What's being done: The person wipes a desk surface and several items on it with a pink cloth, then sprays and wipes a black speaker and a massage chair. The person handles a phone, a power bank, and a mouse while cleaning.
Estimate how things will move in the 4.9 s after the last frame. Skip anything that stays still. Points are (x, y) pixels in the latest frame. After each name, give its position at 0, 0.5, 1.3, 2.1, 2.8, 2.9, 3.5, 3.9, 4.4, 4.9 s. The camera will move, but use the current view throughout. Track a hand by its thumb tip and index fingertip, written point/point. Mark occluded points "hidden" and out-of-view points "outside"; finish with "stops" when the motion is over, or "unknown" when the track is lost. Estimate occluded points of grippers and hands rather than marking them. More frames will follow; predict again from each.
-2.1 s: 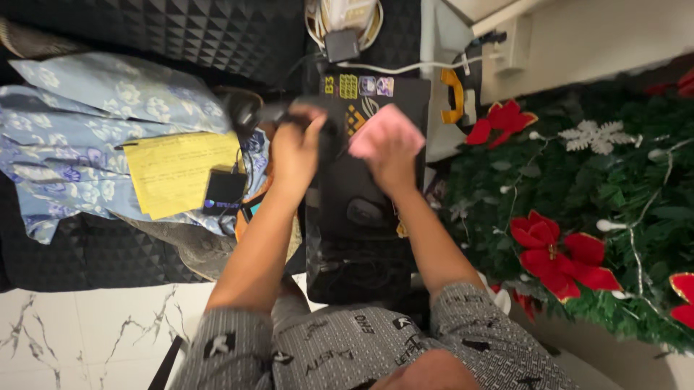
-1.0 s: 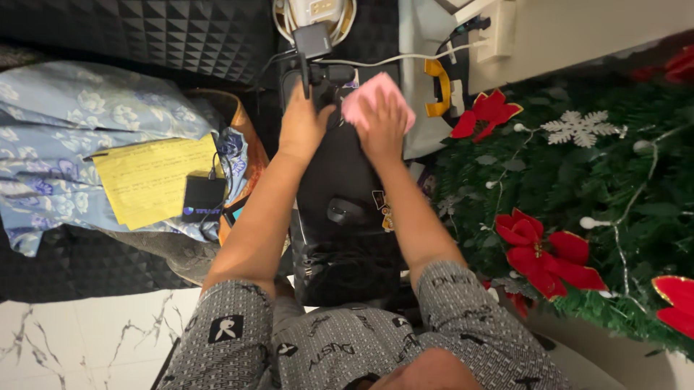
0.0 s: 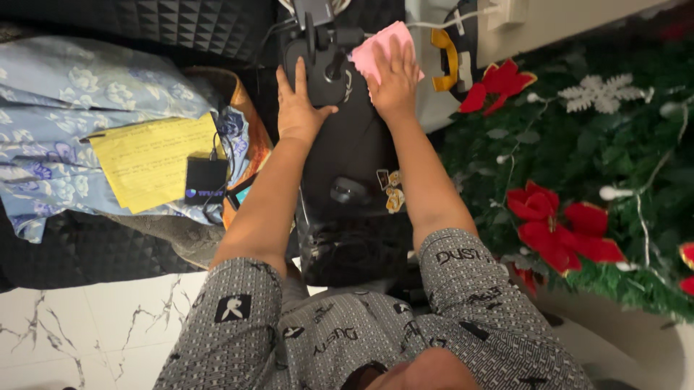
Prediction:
pink cloth: (386, 56) (395, 161) (341, 130) (371, 180) (356, 166) (336, 184) (332, 182) (391, 143) (392, 62) (399, 162)
black computer mouse: (350, 192) (350, 192) (290, 170) (329, 125) (320, 126) stops
black Trust box with cable: (206, 181) (206, 181) (206, 181) (206, 181) (203, 178) (207, 175) (222, 178) (195, 177) (269, 181) (342, 140)
left hand: (334, 114)/(295, 57) (348, 214)/(356, 170) (293, 192)/(272, 162) (324, 144)/(320, 108) (221, 186)/(182, 167) (218, 194)/(173, 173) (222, 199)/(201, 186) (201, 201)/(188, 183) (263, 191)/(256, 179) (339, 147)/(335, 134)
right hand: (367, 78)/(375, 49) (380, 178)/(384, 154) (323, 148)/(329, 134) (353, 195)/(353, 173) (341, 185)/(343, 160) (330, 200)/(328, 175) (328, 190)/(330, 169) (379, 153)/(385, 130) (372, 54)/(381, 32) (396, 167)/(401, 148)

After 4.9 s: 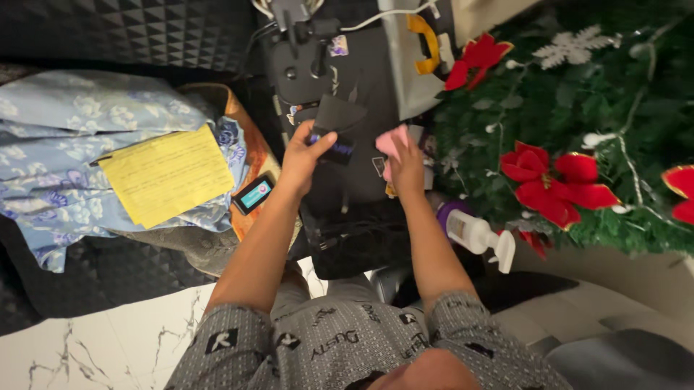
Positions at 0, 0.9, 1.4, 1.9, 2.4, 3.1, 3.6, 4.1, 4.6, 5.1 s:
pink cloth: (394, 146) (392, 77) (367, 65) (418, 82) (329, 174) (302, 189) (309, 190) (296, 222) (397, 196) (407, 176)
black Trust box with cable: (335, 129) (370, 85) (349, 72) (354, 75) stops
small black device with teal label: (254, 194) (254, 194) (254, 194) (261, 184) (259, 188) (257, 195) (283, 207) (286, 185) (367, 137) (372, 120)
left hand: (333, 136)/(328, 125) (377, 107)/(354, 95) (371, 111)/(345, 98) (267, 181)/(259, 161) (252, 200)/(246, 180) (258, 219)/(243, 191) (277, 235)/(265, 198) (289, 206)/(268, 175) (360, 158)/(357, 124) (366, 138)/(361, 105)
right hand: (391, 152)/(394, 133) (390, 70)/(395, 65) (364, 62)/(378, 56) (417, 68)/(426, 58) (307, 187)/(312, 162) (301, 184)/(301, 167) (308, 173)/(291, 170) (308, 190)/(289, 182) (401, 181)/(398, 179) (405, 161)/(407, 150)

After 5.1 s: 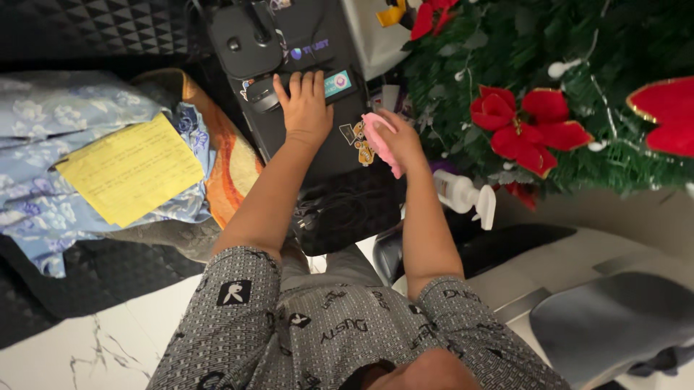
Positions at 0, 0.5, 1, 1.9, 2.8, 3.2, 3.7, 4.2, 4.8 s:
pink cloth: (381, 141) (369, 132) (297, 160) (373, 193) (297, 148) (303, 149) (315, 178) (304, 213) (421, 197)
coiled black charger cable: (345, 204) (356, 207) (332, 214) (333, 132) (296, 180) (291, 183) (279, 201) (300, 149) (405, 92)
left hand: (332, 105)/(318, 69) (341, 235)/(330, 186) (327, 237)/(332, 200) (324, 169)/(311, 109) (290, 177)/(304, 162) (294, 223)/(277, 174) (272, 244)/(264, 197) (328, 185)/(273, 125) (425, 128)/(377, 45)
right hand: (376, 124)/(378, 112) (365, 135)/(368, 122) (285, 181)/(271, 164) (355, 193)/(355, 179) (301, 153)/(306, 119) (311, 148)/(306, 120) (348, 154)/(318, 169) (338, 179)/(315, 167) (444, 191)/(433, 175)

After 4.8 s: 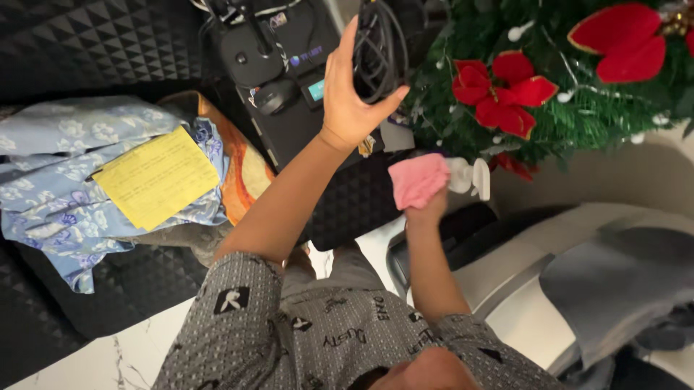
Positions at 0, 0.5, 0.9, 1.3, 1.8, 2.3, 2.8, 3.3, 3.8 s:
pink cloth: (419, 180) (355, 192) (381, 154) (376, 149) (391, 150) (274, 191) (229, 193) (329, 158) (357, 116)
coiled black charger cable: (380, 54) (373, 68) (342, 133) (331, 137) (329, 141) (315, 150) stops
yellow papers with clipped pen: (157, 177) (157, 177) (157, 177) (157, 177) (157, 177) (164, 179) (165, 172) (265, 119) (299, 88)
left hand: (404, 92)/(353, 17) (388, 114)/(347, 39) (334, 165)/(325, 111) (319, 166)/(314, 119) (320, 173)/(317, 120) (133, 199)/(97, 204) (132, 191)/(121, 188) (219, 143)/(211, 137) (266, 110)/(255, 102)
right hand: (438, 170)/(427, 159) (338, 170)/(329, 173) (371, 122)/(364, 122) (363, 126)/(360, 124) (379, 129)/(379, 128) (255, 180)/(254, 175) (205, 171)/(210, 163) (320, 127)/(316, 116) (358, 81)/(358, 74)

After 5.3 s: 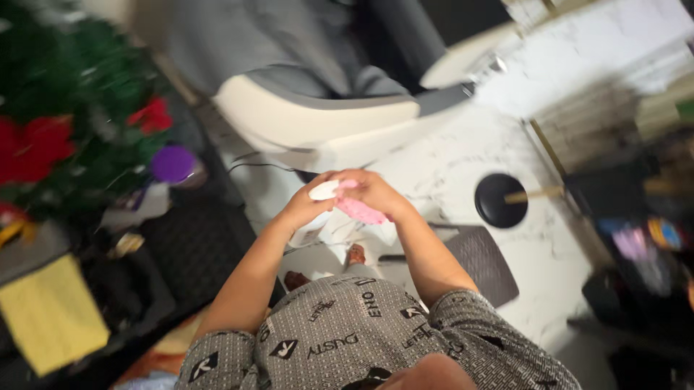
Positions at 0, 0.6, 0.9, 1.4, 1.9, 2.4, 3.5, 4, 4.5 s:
pink cloth: (358, 204) (467, 187) (482, 171) (470, 169) (424, 165) (356, 113) (334, 119) (378, 75) (305, 132)
white spray bottle: (317, 214) (410, 211) (421, 209) (418, 208) (379, 202) (267, 170) (238, 76) (307, 138) (230, 206)
left hand: (336, 201)/(336, 174) (460, 192)/(458, 181) (466, 187)/(463, 171) (458, 184)/(453, 169) (408, 183)/(404, 167) (277, 139)/(268, 124) (274, 46)/(272, 35) (341, 105)/(346, 74) (224, 168)/(213, 156)
right hand: (346, 190)/(337, 177) (503, 177)/(484, 165) (518, 165)/(489, 148) (501, 157)/(477, 144) (444, 155)/(423, 145) (339, 128)/(351, 102) (321, 137)/(320, 110) (378, 77)/(374, 72) (312, 145)/(290, 139)

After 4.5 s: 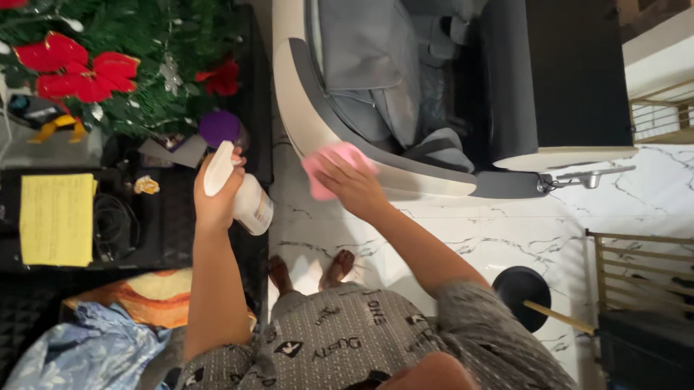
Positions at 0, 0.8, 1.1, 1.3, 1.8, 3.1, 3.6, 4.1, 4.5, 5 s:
pink cloth: (337, 169) (300, 98) (302, 136) (290, 69) (280, 59) outside outside outside outside outside
white spray bottle: (241, 195) (164, 213) (136, 221) (136, 224) (153, 196) (211, 42) (219, 1) outside outside outside
left hand: (240, 172)/(235, 155) (163, 190)/(157, 174) (134, 200)/(126, 186) (133, 202)/(125, 188) (150, 179)/(144, 163) (215, 22)/(208, 8) outside outside outside outside
right hand: (338, 183)/(319, 169) (301, 120)/(288, 101) (297, 149)/(288, 119) (289, 94)/(278, 66) (286, 84)/(267, 60) outside outside outside outside outside

